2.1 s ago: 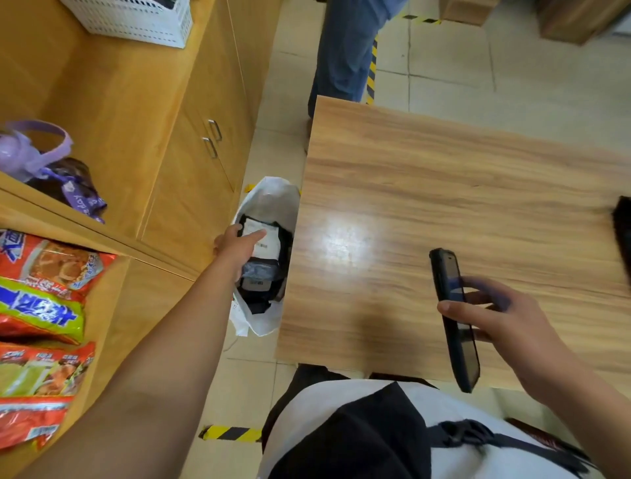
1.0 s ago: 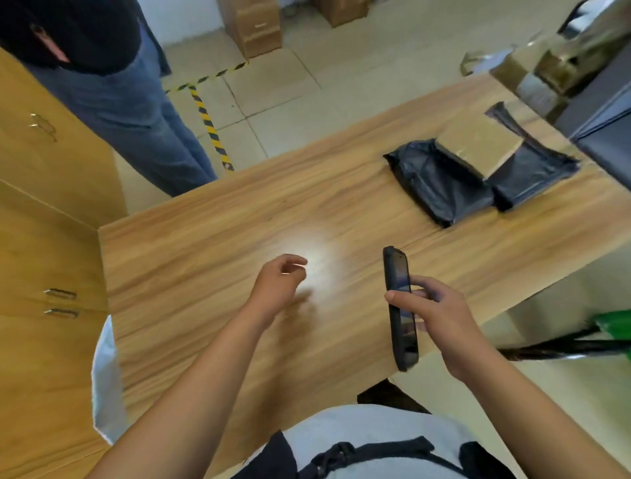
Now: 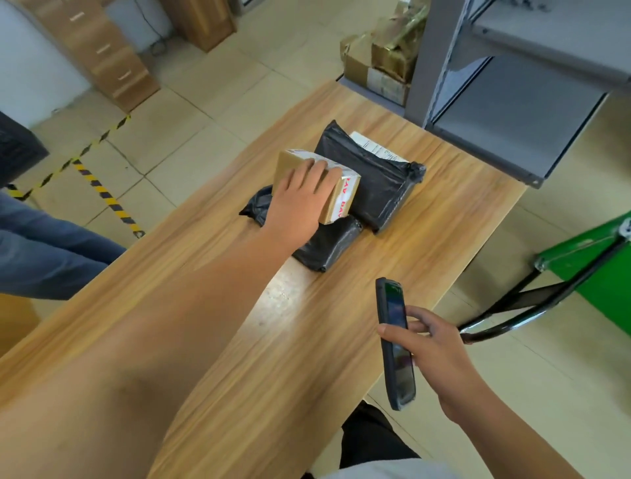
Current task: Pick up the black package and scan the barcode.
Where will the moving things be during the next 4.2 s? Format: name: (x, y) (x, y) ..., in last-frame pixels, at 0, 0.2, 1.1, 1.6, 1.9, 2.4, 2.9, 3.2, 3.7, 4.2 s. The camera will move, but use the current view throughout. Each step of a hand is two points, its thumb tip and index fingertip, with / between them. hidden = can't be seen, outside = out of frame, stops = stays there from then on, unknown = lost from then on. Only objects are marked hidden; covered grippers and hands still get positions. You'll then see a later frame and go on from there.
black handheld barcode scanner: (395, 343) (366, 336) (230, 393) (235, 386) (247, 376) (244, 398) (203, 465) outside outside outside
small cardboard box: (320, 184) (293, 234) (122, 470) (164, 465) (178, 448) (161, 460) (163, 458) (161, 459) (165, 454) (170, 451)
left hand: (315, 217)/(331, 170) (288, 272)/(280, 222) outside (147, 448)/(109, 456) (168, 423)/(149, 397) outside/(102, 460) (157, 478)/(119, 439) (155, 478)/(119, 441) (156, 476)/(124, 432) (155, 474)/(117, 430)
right hand: (376, 327)/(388, 309) (344, 324)/(355, 308) (207, 400)/(210, 372) (210, 393)/(215, 370) (223, 381)/(230, 352) (215, 404)/(229, 371) outside/(194, 421) outside outside outside

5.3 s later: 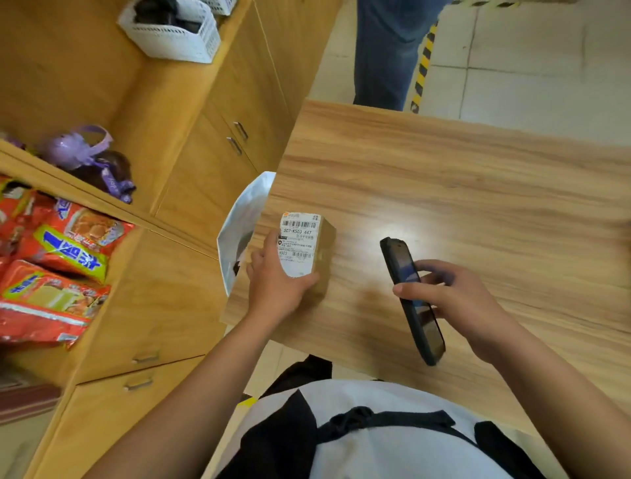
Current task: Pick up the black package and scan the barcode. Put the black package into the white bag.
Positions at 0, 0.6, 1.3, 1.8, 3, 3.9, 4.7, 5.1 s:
black handheld barcode scanner: (413, 301) (330, 274) (351, 286) (550, 362) outside outside outside outside
small cardboard box: (306, 251) (218, 207) (245, 230) hidden hidden hidden hidden hidden
black plastic package with label: outside outside outside outside outside (498, 301) (467, 302) (445, 306)
left hand: (316, 274)/(280, 229) (225, 222)/(202, 200) (237, 207)/(242, 198) (420, 236)/(433, 232) outside (566, 376)/(576, 379) (419, 311)/(473, 295) (460, 320)/(411, 281)
right hand: (395, 290)/(398, 273) (308, 261)/(335, 242) (331, 271)/(362, 253) (541, 337)/(557, 322) outside outside outside outside/(629, 370)

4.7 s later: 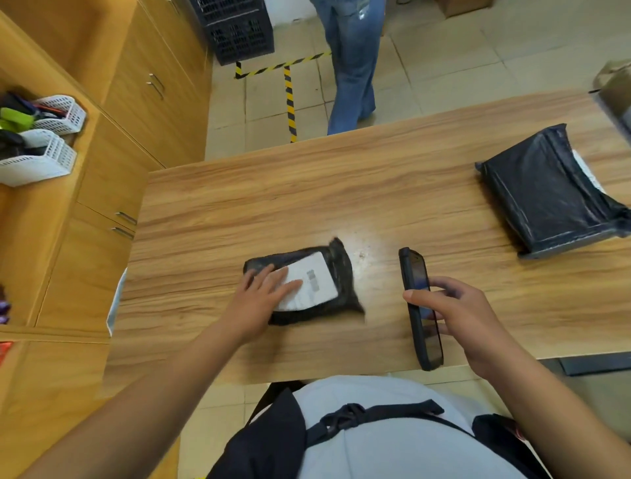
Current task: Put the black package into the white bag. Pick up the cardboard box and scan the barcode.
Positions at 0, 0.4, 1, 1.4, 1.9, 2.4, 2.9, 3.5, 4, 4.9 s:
black handheld barcode scanner: (421, 309) (393, 311) (347, 313) (319, 314) (311, 325) (327, 333) (346, 326) (308, 304) (210, 300) (120, 316)
black plastic package with label: (304, 282) (291, 293) (310, 273) (311, 273) (316, 272) (310, 278) (294, 278) (230, 303) (113, 288) (143, 301)
left hand: (258, 306)/(294, 275) (288, 299)/(249, 284) (289, 296)/(288, 240) (292, 301)/(274, 255) (290, 303)/(278, 254) (263, 299)/(285, 254) (293, 309)/(269, 264) (237, 336)/(201, 298) (103, 306)/(78, 292) (101, 299)/(98, 296)
right hand: (404, 293)/(411, 278) (373, 300)/(385, 281) (318, 313)/(339, 282) (290, 321)/(325, 304) (284, 328)/(318, 312) (291, 334)/(329, 316) (323, 308)/(349, 293) (284, 293)/(300, 280) (186, 295)/(209, 278) (86, 310)/(146, 287)

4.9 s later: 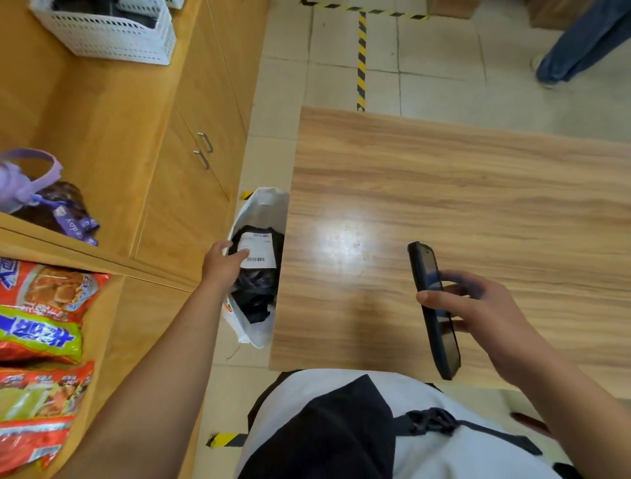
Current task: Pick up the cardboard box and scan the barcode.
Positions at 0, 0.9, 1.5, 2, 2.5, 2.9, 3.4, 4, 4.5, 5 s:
black handheld barcode scanner: (434, 310) outside outside outside outside outside outside outside outside outside
flat black plastic package with label: outside outside outside outside outside (506, 279) (523, 278) (532, 296) (550, 280) (545, 273)
left hand: (248, 251)/(233, 245) (519, 242)/(536, 238) outside outside (625, 275)/outside (466, 298)/(476, 293) (528, 306)/(478, 258) (496, 309)/(484, 258) (497, 291)/(486, 247) (496, 291)/(488, 250)
right hand: (421, 299)/(423, 273) outside outside outside outside outside outside outside/(619, 268) (612, 317)/(628, 296) (602, 361)/(612, 348)

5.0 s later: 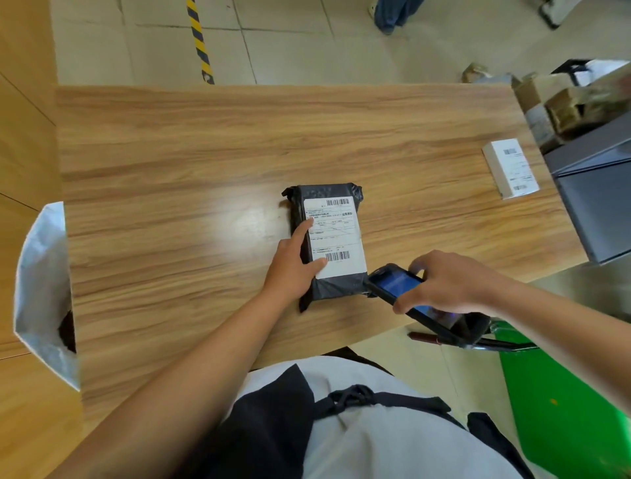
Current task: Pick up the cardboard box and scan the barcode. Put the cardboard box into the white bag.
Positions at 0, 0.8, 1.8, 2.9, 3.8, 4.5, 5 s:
black handheld barcode scanner: (422, 304) (423, 290) (376, 269) (248, 324) (395, 281) (592, 298) (590, 305)
flat black plastic package with label: (328, 241) (310, 250) (218, 270) (41, 305) hidden hidden hidden
left hand: (324, 258)/(310, 219) (275, 249)/(293, 215) (235, 310)/(181, 267) (51, 303)/(17, 311) (246, 208)/(251, 196) (504, 195)/(516, 179) (494, 179)/(527, 170)
right hand: (389, 309)/(405, 289) (397, 287)/(407, 269) (358, 265)/(353, 242) (219, 323)/(243, 277) (384, 270)/(386, 249) (591, 282)/(581, 280) (599, 290)/(575, 290)

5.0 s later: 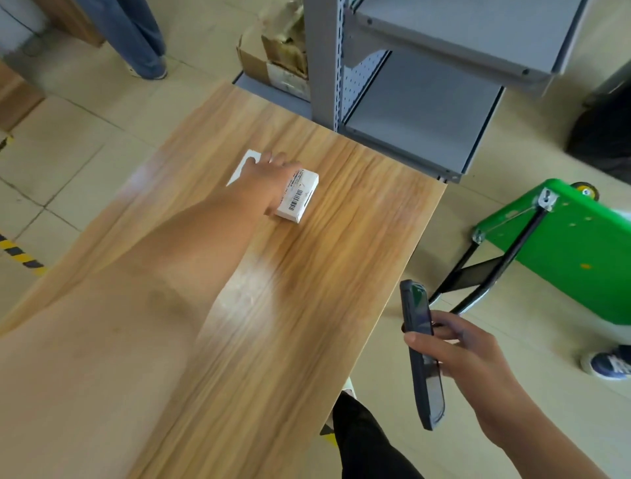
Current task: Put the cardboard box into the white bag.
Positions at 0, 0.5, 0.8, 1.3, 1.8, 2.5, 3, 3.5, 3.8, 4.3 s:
black handheld barcode scanner: (423, 354) (316, 355) (220, 432) outside outside outside outside outside outside outside
small white box: (279, 186) (206, 318) outside outside outside outside outside outside outside outside
left hand: (266, 214)/(294, 164) (226, 341)/(167, 295) outside outside outside outside outside outside outside outside
right hand: (409, 339)/(409, 317) (291, 351)/(299, 329) (186, 443)/(196, 403) outside outside outside outside outside outside outside

